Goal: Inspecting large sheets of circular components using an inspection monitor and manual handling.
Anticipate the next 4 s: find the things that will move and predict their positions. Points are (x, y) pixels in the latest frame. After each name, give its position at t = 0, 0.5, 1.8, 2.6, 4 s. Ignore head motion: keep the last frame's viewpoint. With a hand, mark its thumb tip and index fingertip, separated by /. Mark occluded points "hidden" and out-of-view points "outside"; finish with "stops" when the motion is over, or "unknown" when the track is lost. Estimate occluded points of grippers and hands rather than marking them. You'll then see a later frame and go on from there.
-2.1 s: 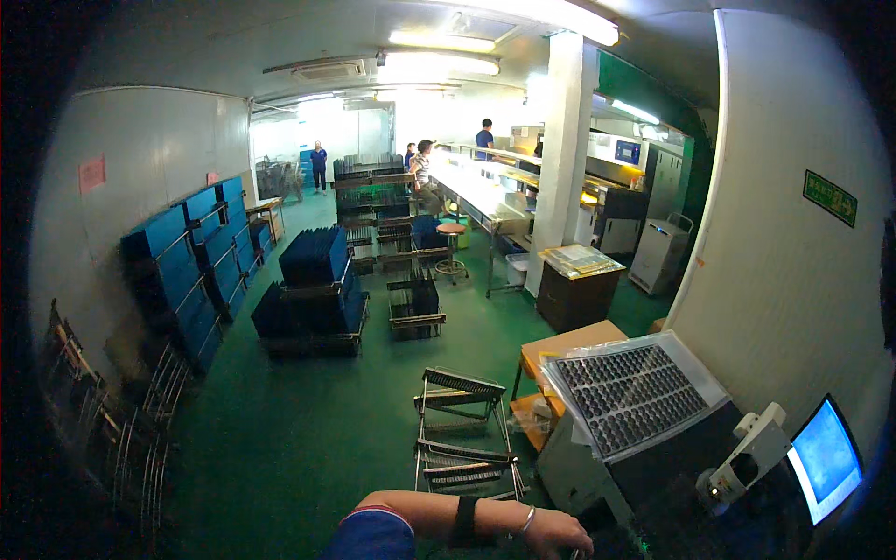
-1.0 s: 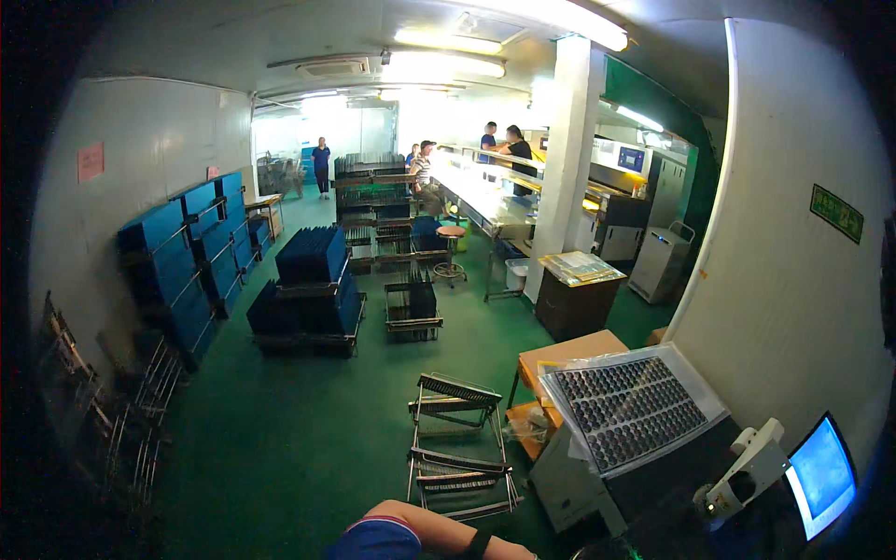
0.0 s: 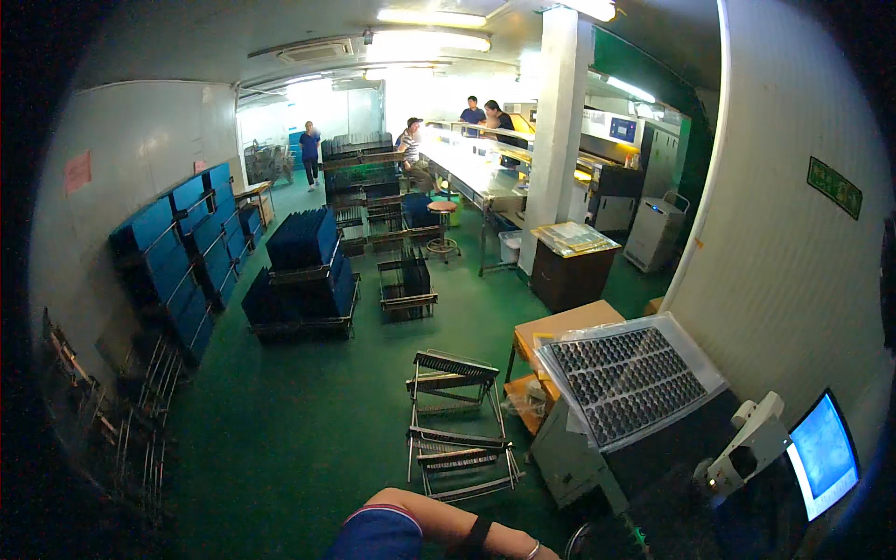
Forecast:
transparent film sheet with black circle pattern: (665, 529) (666, 533) (695, 548) outside outside
left hand: outside outside (583, 541)/(587, 539) (593, 540)/(593, 536) (612, 527)/(612, 523)

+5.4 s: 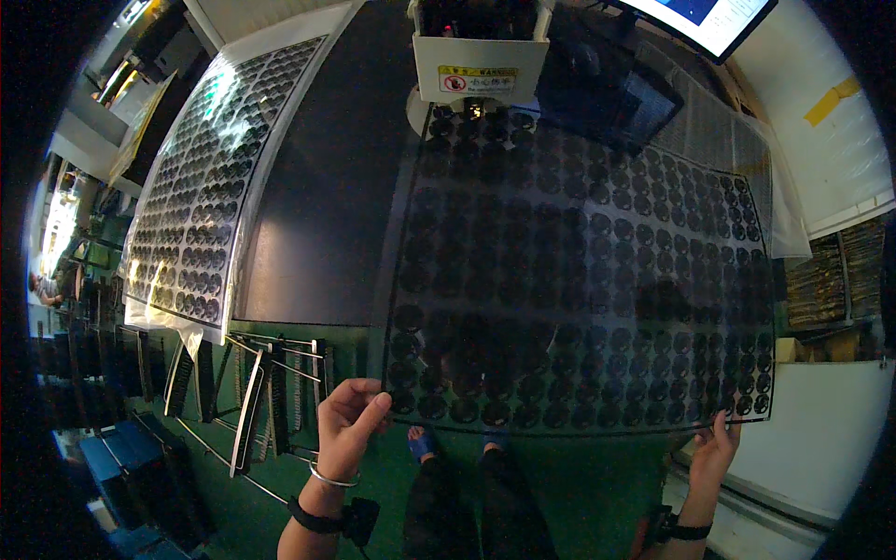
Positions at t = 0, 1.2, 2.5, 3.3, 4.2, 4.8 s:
transparent film sheet with black circle pattern: (588, 273) (604, 280) (603, 278) (598, 279) (845, 218) hidden
left hand: (386, 399)/(382, 390) (405, 404)/(402, 402) (401, 398)/(399, 394) (397, 377)/(386, 350) unknown
right hand: (725, 412)/(734, 399) (730, 418)/(742, 399) (731, 415)/(741, 399) (727, 408)/(727, 392) (777, 353)/(794, 342) (760, 271)/(763, 257)

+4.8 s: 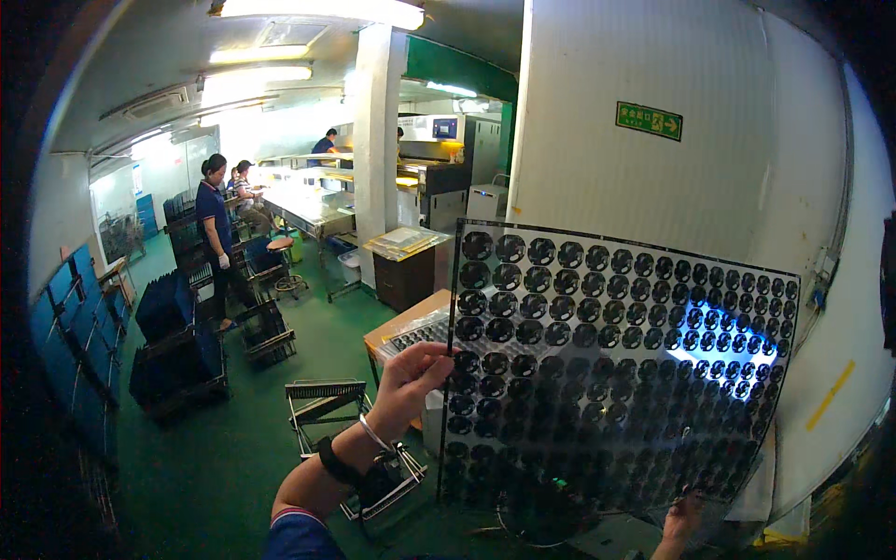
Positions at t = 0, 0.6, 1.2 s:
transparent film sheet with black circle pattern: (616, 371) (607, 365) (633, 353)
left hand: (449, 364)/(455, 352) (444, 342)/(450, 332) (510, 304)/(514, 306)

